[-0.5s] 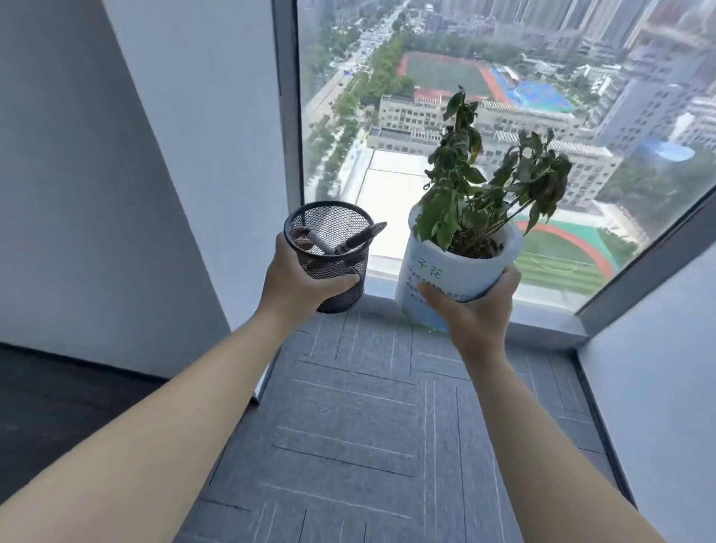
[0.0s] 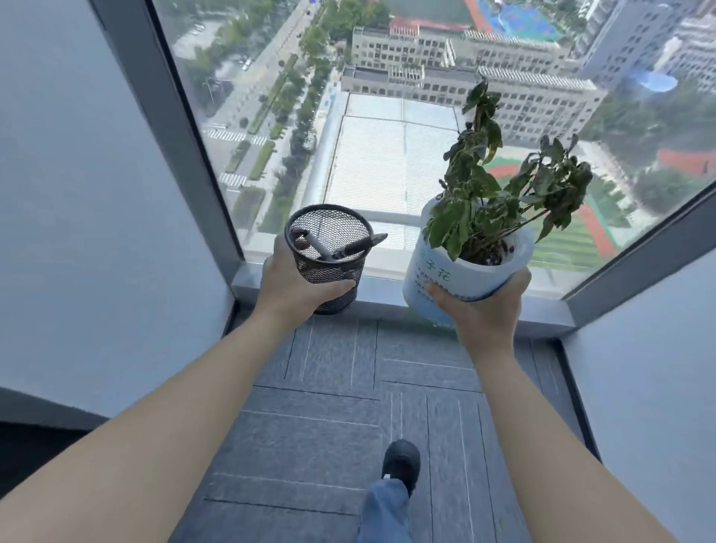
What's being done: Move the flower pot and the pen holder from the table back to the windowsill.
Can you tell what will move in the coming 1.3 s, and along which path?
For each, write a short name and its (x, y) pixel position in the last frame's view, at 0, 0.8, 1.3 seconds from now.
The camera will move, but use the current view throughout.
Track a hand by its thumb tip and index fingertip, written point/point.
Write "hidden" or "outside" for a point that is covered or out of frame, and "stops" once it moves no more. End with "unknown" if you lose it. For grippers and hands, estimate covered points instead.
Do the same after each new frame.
black mesh pen holder with pens: (329, 257) (379, 275) (379, 281)
white and blue flower pot with green plant: (468, 260) (430, 277) (416, 283)
left hand: (355, 282)/(315, 242) (387, 285)/(371, 267) (386, 292)/(371, 276)
right hand: (426, 288)/(490, 254) (415, 286)/(438, 275) (403, 291)/(424, 281)

